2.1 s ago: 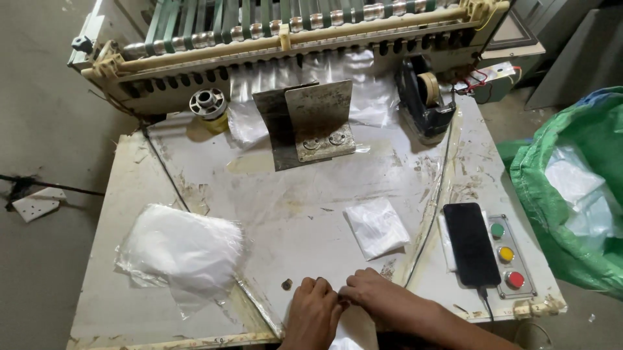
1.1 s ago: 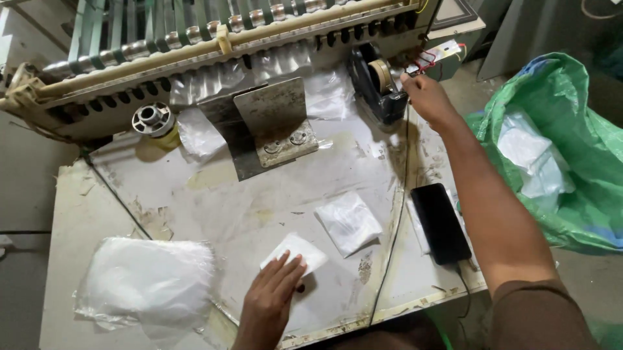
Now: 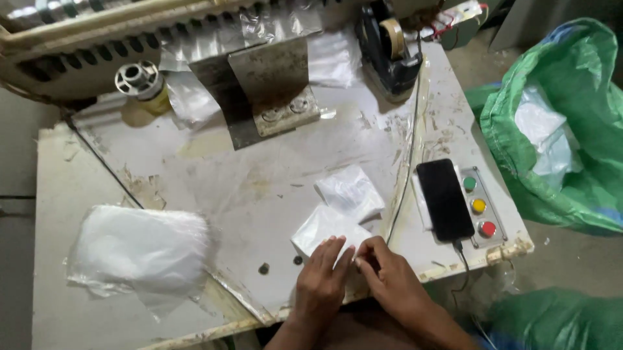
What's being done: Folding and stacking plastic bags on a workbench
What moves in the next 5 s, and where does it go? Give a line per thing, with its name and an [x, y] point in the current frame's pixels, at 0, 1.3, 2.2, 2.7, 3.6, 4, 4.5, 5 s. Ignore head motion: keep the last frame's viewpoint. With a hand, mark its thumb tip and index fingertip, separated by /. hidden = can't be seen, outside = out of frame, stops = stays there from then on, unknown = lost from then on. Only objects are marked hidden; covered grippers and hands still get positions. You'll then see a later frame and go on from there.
folded white plastic bag packet: [350, 192] [596, 125] [531, 111] [550, 104] hidden hidden hidden hidden
folded white plastic bag packet: [329, 236] [603, 113] [534, 106] [551, 102] hidden hidden hidden hidden
bundle of clear plastic bags: [333, 60] [333, 60] [333, 60] [333, 60] [333, 60] [332, 41] [392, 95] [430, 197]
bundle of clear plastic bags: [192, 97] [192, 97] [192, 97] [192, 97] [192, 97] [204, 99] [329, 59] [351, 123]
left hand: [345, 263]/[353, 248] [350, 208]/[360, 177] [291, 253]/[287, 258] [336, 237]/[339, 226] [307, 234]/[319, 222] [312, 236]/[320, 226] [321, 239]/[325, 223] [405, 172]/[409, 180]
right hand: [359, 261]/[360, 256] [609, 140]/outside [484, 136]/[503, 98] [496, 117]/[497, 106] [327, 61]/[342, 65] [317, 52]/[321, 54] [386, 106]/[396, 101] [435, 230]/[410, 204]

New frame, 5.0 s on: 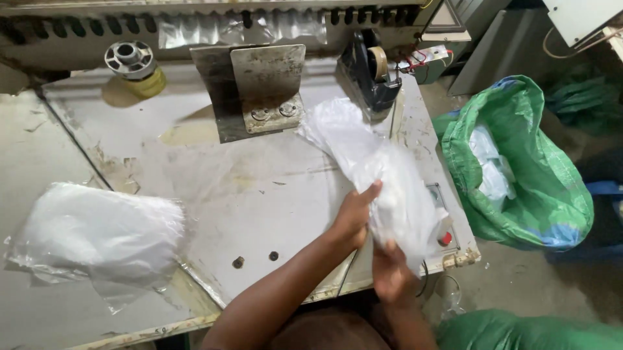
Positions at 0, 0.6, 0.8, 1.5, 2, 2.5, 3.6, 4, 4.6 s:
bundle of clear plastic bags: [401, 204] [215, 321] [197, 297] [163, 282] [237, 218] [285, 220] [305, 312] [311, 315] [291, 249]
bundle of clear plastic bags: [338, 131] [307, 186] [318, 204] [357, 214] [339, 177] [344, 176] stops
left hand: [383, 178]/[383, 188] [244, 276]/[228, 278] [219, 279]/[223, 268] [201, 245]/[199, 250] [213, 209]/[223, 205] [275, 198]/[258, 201] [285, 334]/[302, 326] [294, 321]/[292, 303] [261, 248]/[262, 230]
right hand: [404, 231]/[383, 209] [303, 240]/[253, 201] [283, 248]/[276, 221] [320, 205]/[323, 204] [345, 147]/[373, 133] [291, 217]/[300, 208] [324, 325]/[296, 301] [309, 290]/[294, 309] [294, 272]/[294, 223]

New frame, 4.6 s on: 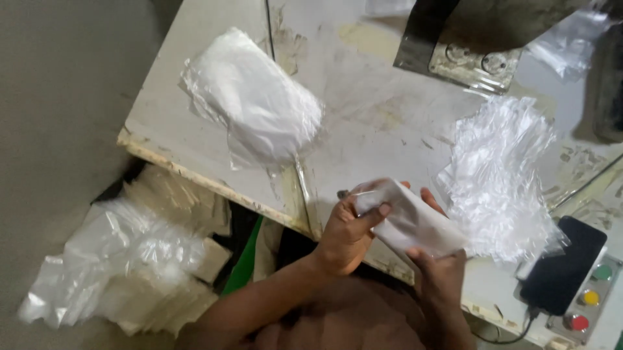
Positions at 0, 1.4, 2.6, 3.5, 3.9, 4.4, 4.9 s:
bundle of clear plastic bags: [407, 220] [446, 225] [394, 203] [388, 227] [384, 260] [385, 269] [399, 252]
left hand: [389, 205]/[398, 186] [396, 244]/[415, 229] [392, 212]/[394, 171] [387, 223]/[388, 196] [384, 237]/[384, 234] [382, 248]/[381, 240] [406, 222]/[407, 229]
right hand: [407, 249]/[424, 195] [440, 220]/[436, 206] [420, 217]/[436, 185] [403, 225]/[409, 202] [397, 235]/[395, 236] [392, 256]/[397, 258] [426, 231]/[428, 218]

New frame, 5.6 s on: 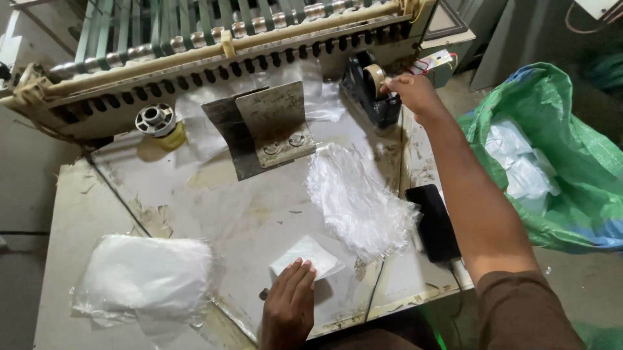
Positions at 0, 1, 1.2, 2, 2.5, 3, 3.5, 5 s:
bundle of clear plastic bags: [307, 261] [340, 283] [334, 277] stops
bundle of clear plastic bags: [358, 201] [358, 201] [354, 200] [379, 216] [375, 237] [385, 206] [363, 205] outside
single clear plastic bag: hidden hidden hidden hidden hidden [355, 318] [411, 313] outside
left hand: [311, 284]/[313, 271] [326, 276]/[322, 249] [294, 213]/[287, 205] [338, 190]/[308, 150] [329, 181]/[326, 182] [302, 290]/[344, 279] outside/[299, 342] outside
right hand: [386, 81]/[384, 92] [352, 255]/[375, 222] [347, 193]/[377, 171] [365, 226]/[371, 220] [366, 247]/[376, 242] [381, 203]/[384, 201] [361, 200]/[362, 193] outside/[311, 349]

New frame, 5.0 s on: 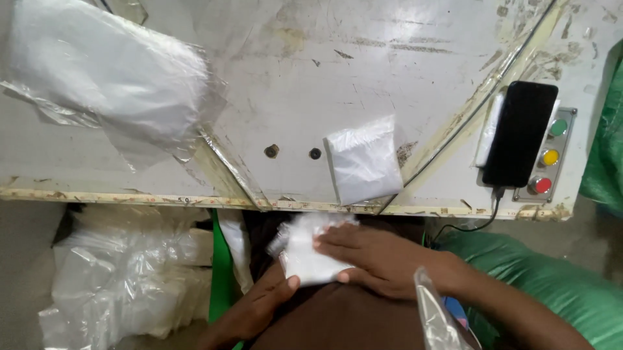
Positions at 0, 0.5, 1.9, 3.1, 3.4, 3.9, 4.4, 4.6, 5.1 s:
bundle of clear plastic bags: [316, 250] [308, 219] [307, 175] [324, 153] [328, 144] [323, 139] [329, 160] [337, 184] [349, 223]
single clear plastic bag: [438, 316] [485, 272] [423, 286] hidden hidden hidden hidden hidden hidden
left hand: [290, 277]/[307, 250] [299, 209]/[291, 197] [263, 177]/[278, 156] [333, 168]/[317, 119] [338, 165]/[314, 108] [319, 157]/[304, 112] [324, 158]/[307, 118] [324, 172]/[318, 151] [338, 188]/[337, 169]
right hand: [344, 273]/[317, 242] [333, 228]/[330, 192] [328, 173]/[320, 147] [338, 152]/[334, 158] [374, 122]/[369, 104] [313, 172]/[314, 118] [342, 154]/[340, 124] [334, 166]/[333, 145] [350, 191]/[346, 184]

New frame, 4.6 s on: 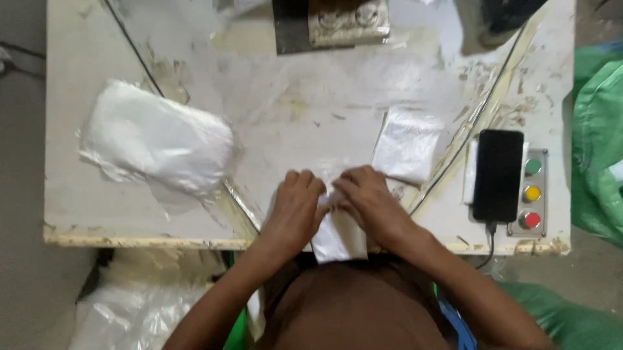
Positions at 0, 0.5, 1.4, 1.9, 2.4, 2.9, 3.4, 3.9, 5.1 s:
bundle of clear plastic bags: [407, 146] [407, 146] [407, 146] [407, 146] [407, 146] [408, 169] [587, 143] outside hidden
bundle of clear plastic bags: [338, 222] [350, 257] [340, 181] [361, 178] [402, 210] [424, 156] [608, 137] outside hidden
left hand: [328, 213]/[322, 195] [340, 226]/[338, 209] [329, 210]/[339, 192] [350, 206]/[362, 190] [393, 224]/[407, 215] [412, 168]/[406, 128] [395, 173]/[403, 142] [347, 134]/[343, 110] [354, 137]/[357, 121]
right hand: [335, 206]/[334, 188] [351, 228]/[347, 221] outside [460, 90]/[455, 75] [395, 223]/[419, 205] [416, 183]/[448, 155] [607, 167]/[608, 163] [495, 81]/[504, 57] outside

